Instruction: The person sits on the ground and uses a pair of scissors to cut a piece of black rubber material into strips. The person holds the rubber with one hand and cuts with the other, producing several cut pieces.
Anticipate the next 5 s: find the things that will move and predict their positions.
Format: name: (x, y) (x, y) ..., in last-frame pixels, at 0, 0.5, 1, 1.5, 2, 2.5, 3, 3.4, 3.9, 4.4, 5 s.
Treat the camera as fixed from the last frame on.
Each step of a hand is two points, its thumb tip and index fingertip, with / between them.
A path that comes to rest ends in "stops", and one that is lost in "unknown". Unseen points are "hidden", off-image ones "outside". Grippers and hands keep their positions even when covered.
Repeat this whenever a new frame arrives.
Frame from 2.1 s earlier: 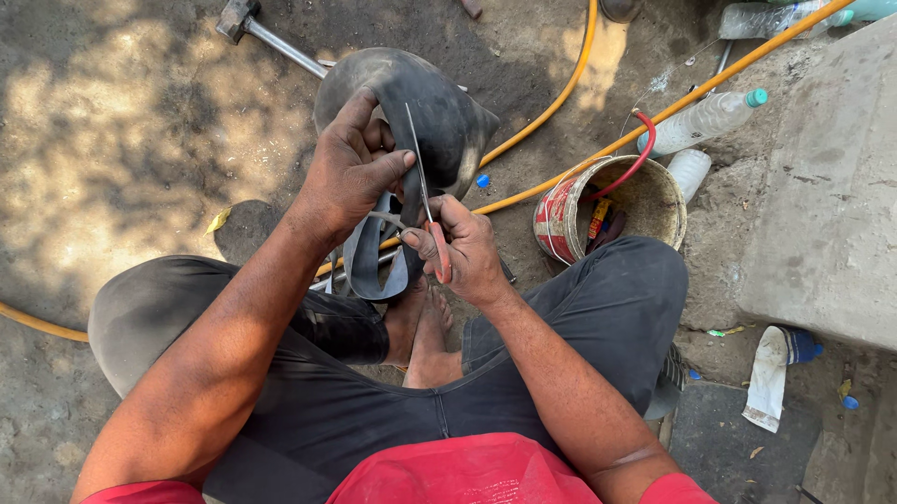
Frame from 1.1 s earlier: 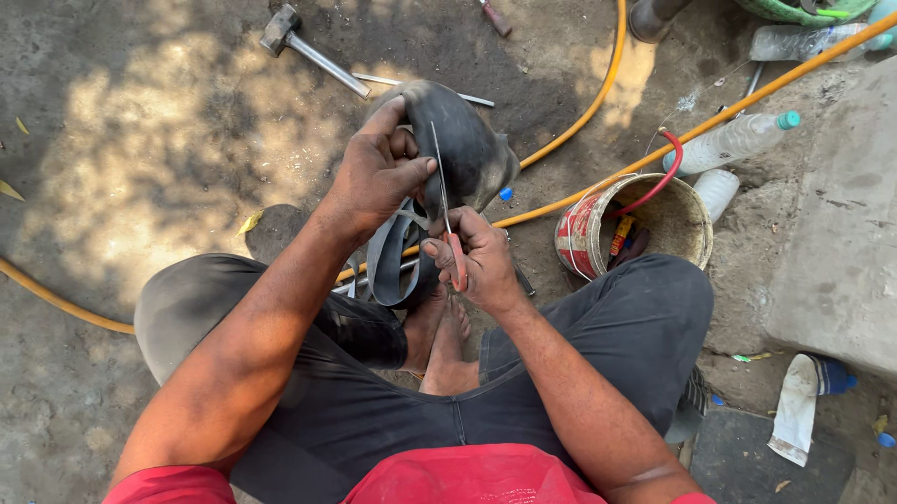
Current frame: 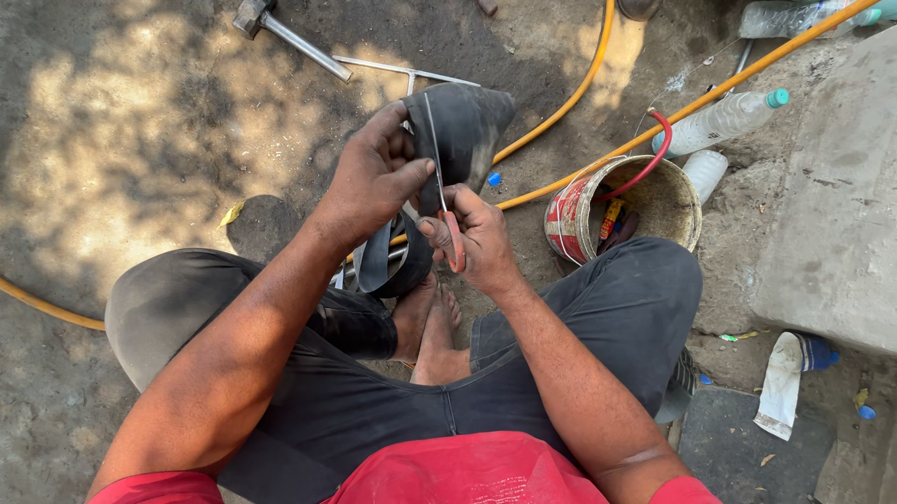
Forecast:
red-handled scissors: (444, 207) (437, 212) (432, 214) (426, 222) (427, 219) (436, 210) (436, 216) (440, 214) (442, 223) (446, 226) (433, 226)
black rubber inner tube: (457, 134) (439, 122) (441, 130) (430, 155) (430, 156) (424, 127) (414, 114) (414, 131) (411, 142) (412, 141) (415, 155)
left hand: (425, 162)/(416, 108) (418, 154)/(400, 92) (406, 132)/(403, 92) (404, 139)/(404, 97) (406, 162)/(411, 133) (409, 140)/(387, 102) (413, 144)/(400, 107) (400, 126)/(409, 124) (405, 144)/(410, 154) (415, 152)/(425, 170) (406, 141)/(414, 155)
right hand: (418, 224)/(426, 212) (412, 233)/(420, 217) (408, 237)/(416, 226) (398, 243)/(411, 226) (404, 243)/(417, 227) (411, 234)/(421, 217) (415, 237)/(424, 221) (417, 238)/(427, 224) (420, 252)/(428, 233) (423, 254)/(434, 232) (409, 253)/(420, 230)

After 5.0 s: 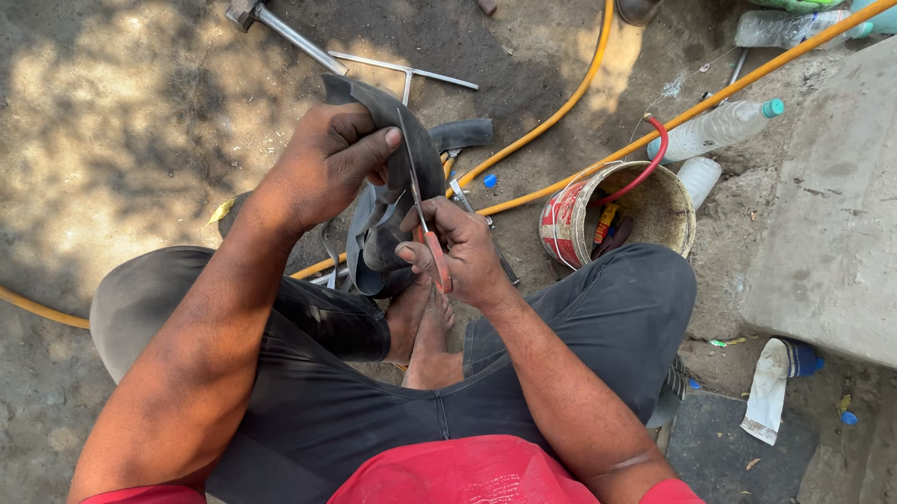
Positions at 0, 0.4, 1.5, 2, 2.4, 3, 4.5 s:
red-handled scissors: (423, 224) (432, 218) (437, 214) (439, 205) (443, 199) (440, 200) (454, 201)
black rubber inner tube: (406, 151) (411, 161) (408, 194) (399, 222) (393, 238) (396, 250) (404, 187)
long thin rubber strip: hidden hidden (325, 258) (321, 244) (340, 254) (361, 237) (323, 233)
left hand: (397, 136)/(405, 151) (410, 157)/(418, 171) (406, 129)/(411, 155) (415, 145)/(414, 169) (426, 149)/(416, 175) (421, 150)/(418, 171) (404, 134)/(402, 144)
right hand: (398, 252)/(409, 228) (406, 250)/(416, 220) (410, 242)/(423, 220) (416, 238)/(428, 213) (414, 226)/(429, 201) (412, 231)/(424, 193) (422, 231)/(444, 210)

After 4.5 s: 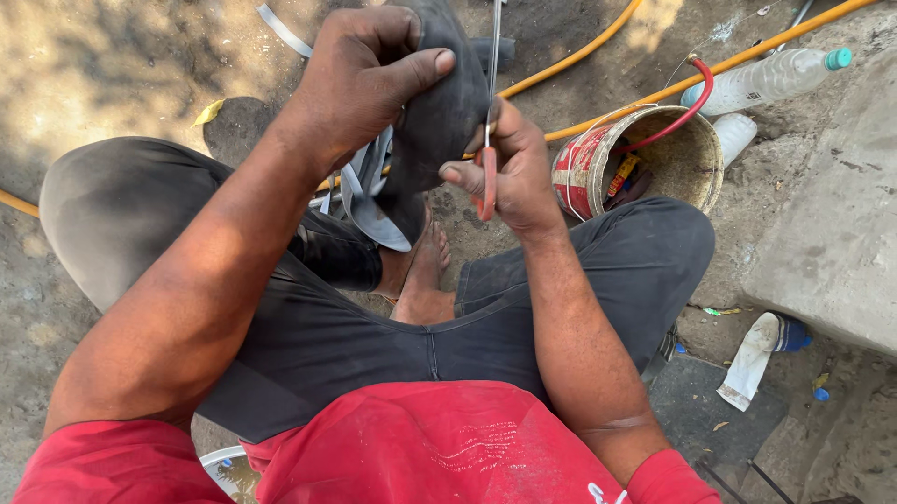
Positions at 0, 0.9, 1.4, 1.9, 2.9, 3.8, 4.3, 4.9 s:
red-handled scissors: (488, 137) (487, 151) (573, 116) (612, 112) (577, 112) (557, 104) (473, 143) (419, 171)
black rubber inner tube: (437, 112) (411, 96) (504, 86) (523, 89) (489, 123) (498, 91) (426, 70) (343, 45)
long thin rubber strip: (343, 154) (335, 105) (330, 77) stops
left hand: (445, 48)/(440, 61) outside/(440, 9) (497, 109)/(500, 95) (505, 104)/(513, 87) (486, 91)/(492, 72) (497, 121)/(497, 102) unknown
right hand: (449, 167)/(476, 146) (447, 172)/(458, 152) (544, 124)/(548, 118) (562, 112)/(574, 111) (535, 106)/(549, 114) (539, 96)/(518, 88) (444, 168)/(460, 148) (420, 184)/(419, 159)

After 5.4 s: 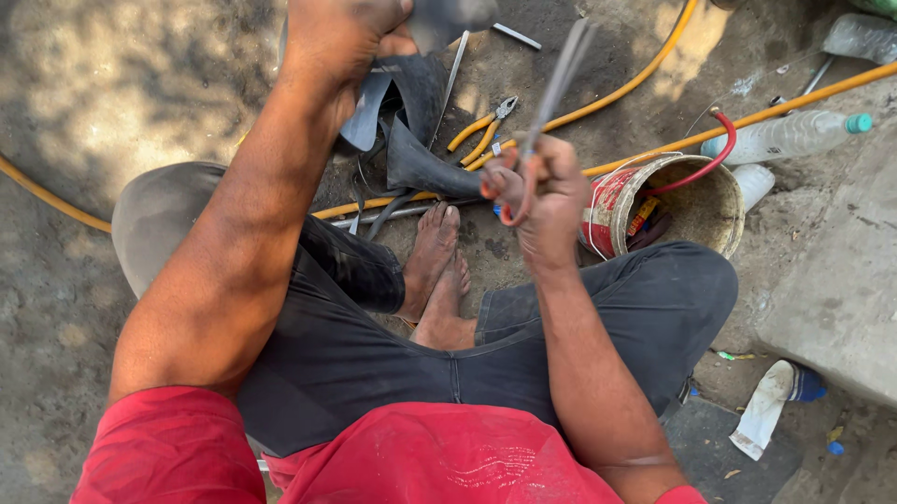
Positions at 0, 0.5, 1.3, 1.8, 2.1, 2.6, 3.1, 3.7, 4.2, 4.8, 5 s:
red-handled scissors: (530, 143) (459, 186) (478, 175) (486, 165) (487, 171) (471, 172) (470, 178) (496, 162) (490, 169) (482, 170) (486, 179)
black rubber inner tube: (428, 42) (455, 21) (490, 47) (487, 70) (491, 67) (490, 75) (472, 62) (500, 90) (494, 79) (501, 98) (497, 87)
left hand: outside (422, 12)/(391, 19) (467, 74)/outside (477, 106)/(485, 13) (484, 114)/(490, 16) (461, 61)/(463, 14) (454, 69)/(466, 10) (487, 125)/(494, 69) (481, 106)/(469, 18) (484, 94)/(482, 49) (485, 99)/(483, 40)
right hand: (486, 175)/(510, 141) (441, 209)/(440, 178) (454, 199)/(459, 176) (455, 188)/(466, 173) (460, 187)/(468, 177) (446, 192)/(455, 182) (453, 195)/(452, 185) (467, 180)/(474, 173) (463, 188)/(468, 178) (456, 186)/(462, 181) (459, 193)/(465, 185)

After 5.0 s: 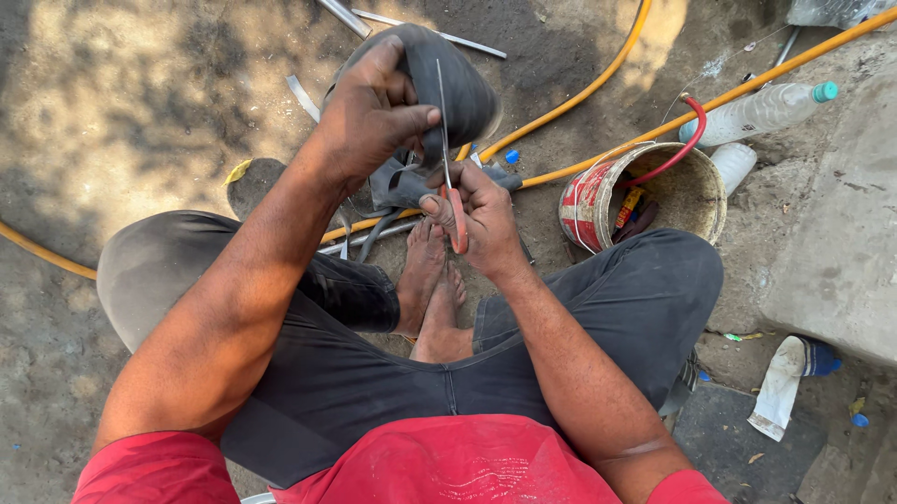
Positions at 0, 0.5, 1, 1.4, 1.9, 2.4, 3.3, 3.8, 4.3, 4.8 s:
red-handled scissors: (448, 182) (460, 170) (452, 170) (459, 169) (456, 173) (443, 178) (461, 169) (464, 181) (470, 172) (466, 174)
black rubber inner tube: (446, 91) (456, 99) (442, 72) (456, 95) (455, 82) (455, 87) (467, 74) (469, 66) (465, 79) (472, 74)
left hand: (435, 104)/(426, 47) (451, 138)/(430, 61) (437, 110)/(414, 24) (446, 124)/(432, 59) (447, 122)/(426, 43) (427, 87)/(419, 39) (449, 78)/(453, 43) (457, 114)/(443, 29) (458, 140)/(442, 49) (450, 120)/(449, 40)
right hand: (422, 199)/(431, 190) (433, 187)/(441, 178) (428, 191)/(437, 182) (431, 186)/(441, 177) (431, 190)/(438, 180) (420, 198)/(429, 187) (435, 193)/(445, 171) stops

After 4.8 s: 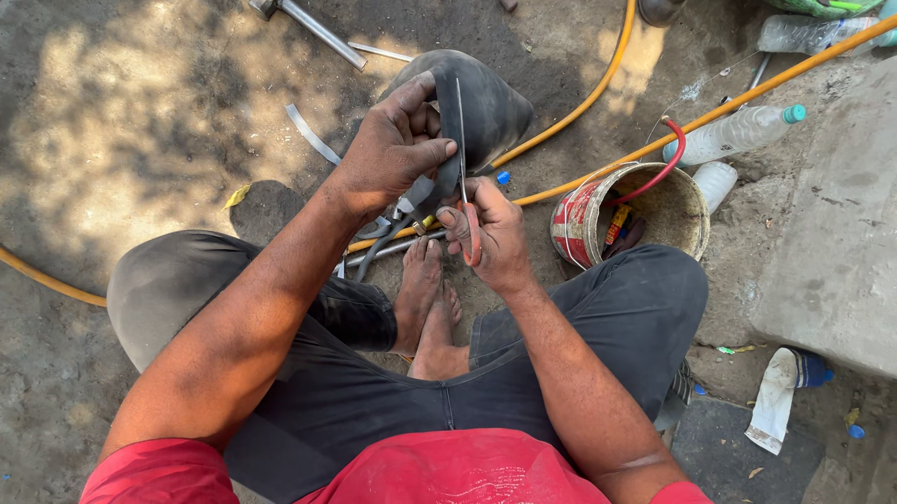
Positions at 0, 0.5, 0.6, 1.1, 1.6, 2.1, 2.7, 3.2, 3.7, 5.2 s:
red-handled scissors: (465, 197) (458, 196) (454, 200) (472, 191) (474, 214) (463, 210) (465, 199) (467, 197) (464, 202) (457, 200)
black rubber inner tube: (469, 106) (469, 109) (468, 106) (479, 117) (487, 82) (464, 102) (461, 97) (469, 102) (463, 88) (447, 104)
left hand: (450, 148)/(448, 76) (451, 129)/(453, 84) (440, 124)/(444, 84) (459, 166)/(448, 88) (459, 145)/(446, 64) (451, 160)/(435, 69) (448, 146)/(432, 65) (451, 154)/(452, 95) (451, 152)/(434, 64) (441, 154)/(437, 73)
right hand: (439, 213)/(448, 200) (432, 212)/(443, 201) (429, 217)/(439, 203) (444, 210)/(452, 196) (444, 235)/(453, 206) (439, 227)/(445, 205) (433, 222)/(447, 196) (439, 214)/(449, 199) (436, 221)/(444, 205) (428, 220)/(440, 201)

